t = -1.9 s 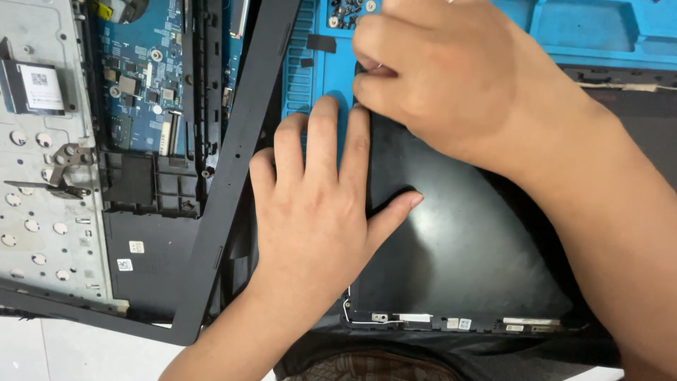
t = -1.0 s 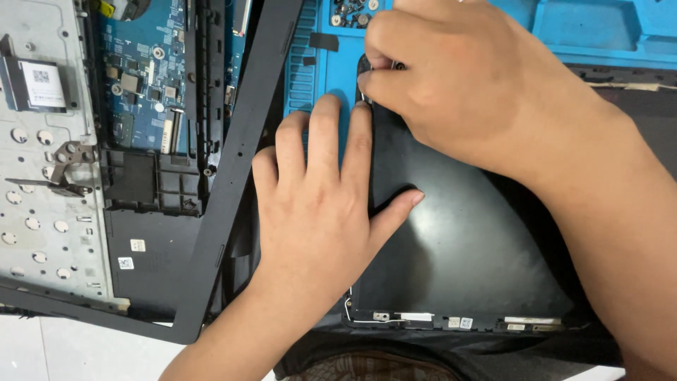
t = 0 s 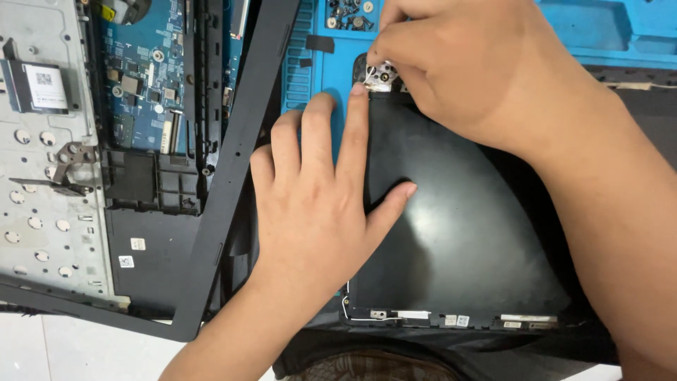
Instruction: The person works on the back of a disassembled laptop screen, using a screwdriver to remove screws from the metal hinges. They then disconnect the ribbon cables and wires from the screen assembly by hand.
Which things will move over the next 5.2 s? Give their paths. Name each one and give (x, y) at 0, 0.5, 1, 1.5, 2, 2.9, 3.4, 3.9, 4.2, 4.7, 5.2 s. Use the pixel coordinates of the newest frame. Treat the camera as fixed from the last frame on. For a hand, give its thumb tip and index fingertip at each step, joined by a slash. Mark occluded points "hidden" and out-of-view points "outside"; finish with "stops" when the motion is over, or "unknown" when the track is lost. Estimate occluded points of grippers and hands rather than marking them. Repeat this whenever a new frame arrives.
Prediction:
thin white antenna wire: (370, 75) (376, 76) (369, 70) (376, 71) (389, 69) (411, 97) (410, 129) (400, 150) (420, 133) (403, 140) (399, 121)
left hand: (406, 185)/(356, 93) (416, 191)/(358, 96) (419, 187)/(362, 90) (421, 187)/(362, 90) (421, 190)/(360, 90) (406, 210)/(347, 114) (413, 230)/(371, 160) (414, 228)/(391, 165) (414, 233)/(389, 171) (417, 241)/(402, 164) (416, 244)/(404, 172)
right hand: (401, 57)/(395, 61) (390, 73)/(394, 66) (391, 60)/(394, 51) (419, 60)/(410, 57) (415, 55)/(412, 39) (440, 97)/(427, 84) (453, 134)/(431, 108) (447, 178)/(414, 144) (453, 117)/(450, 83) (426, 158)/(419, 128) (440, 139)/(413, 104)

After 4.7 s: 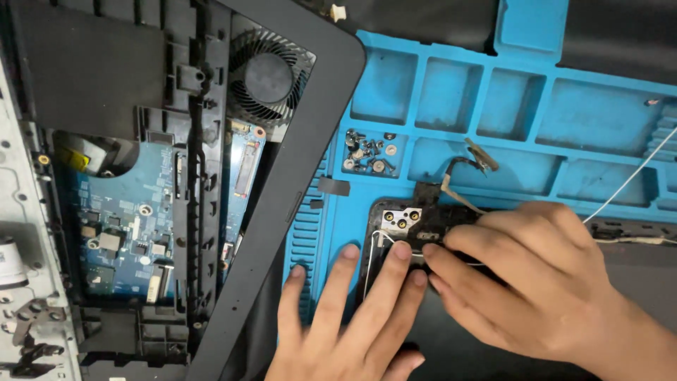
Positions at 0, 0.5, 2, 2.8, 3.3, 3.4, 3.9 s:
thin white antenna wire: (419, 255) (416, 238) (458, 227) (417, 236) (423, 219) (411, 224) (424, 218)
left hand: (426, 348)/(414, 271) (425, 351)/(416, 278) (429, 344)/(416, 262) (437, 358)/(416, 255) (432, 356)/(421, 254) (432, 353)/(423, 257) (435, 355)/(427, 263)
right hand: (441, 276)/(438, 253) (458, 260)/(434, 232) (455, 242)/(437, 224) (446, 237)/(421, 213) (445, 237)/(421, 226) (444, 249)/(422, 224) (453, 242)/(427, 222)

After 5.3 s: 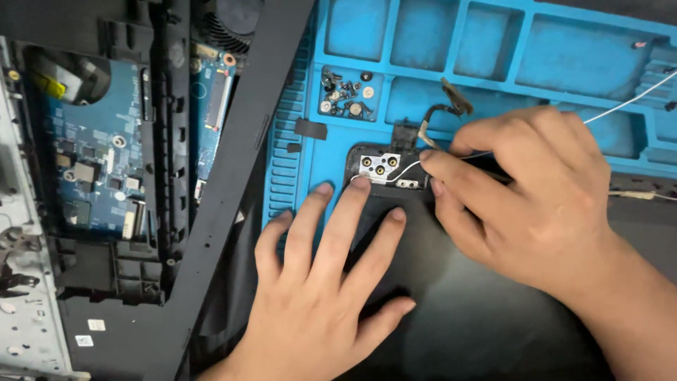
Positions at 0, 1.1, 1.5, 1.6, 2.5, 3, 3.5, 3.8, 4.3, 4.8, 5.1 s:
thin white antenna wire: (413, 165) (425, 166) (427, 165) (428, 164) (434, 163) (424, 167) (459, 158) (449, 163) (447, 158) (441, 154) (450, 153)
left hand: (407, 302)/(397, 216) (409, 314)/(401, 218) (411, 313)/(401, 218) (411, 314)/(402, 217) (414, 311)/(413, 227) (431, 308)/(414, 226) (465, 295)/(459, 200) (450, 271)/(437, 204) (442, 282)/(432, 204) (437, 277)/(438, 200) (436, 277)/(438, 199)
right hand: (444, 176)/(434, 158) (464, 169)/(461, 159) (464, 160)/(463, 156) (464, 162)/(467, 154) (462, 159)/(454, 136) (468, 177)/(457, 165) (469, 173)/(466, 156) (471, 180)/(465, 169) (467, 175)/(474, 160) (462, 174)/(472, 162) (473, 161)/(483, 155)

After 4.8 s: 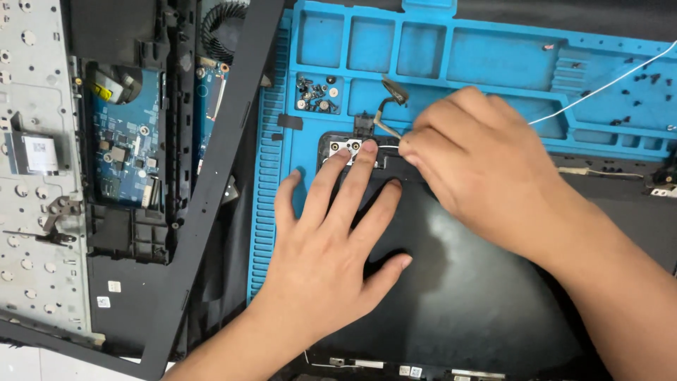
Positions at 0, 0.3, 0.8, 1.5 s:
thin white antenna wire: (391, 147) (397, 145) (403, 144) (400, 136)
right hand: (412, 163)/(417, 152) (418, 151)/(422, 144) (439, 148)/(434, 136) (432, 154)/(422, 149)

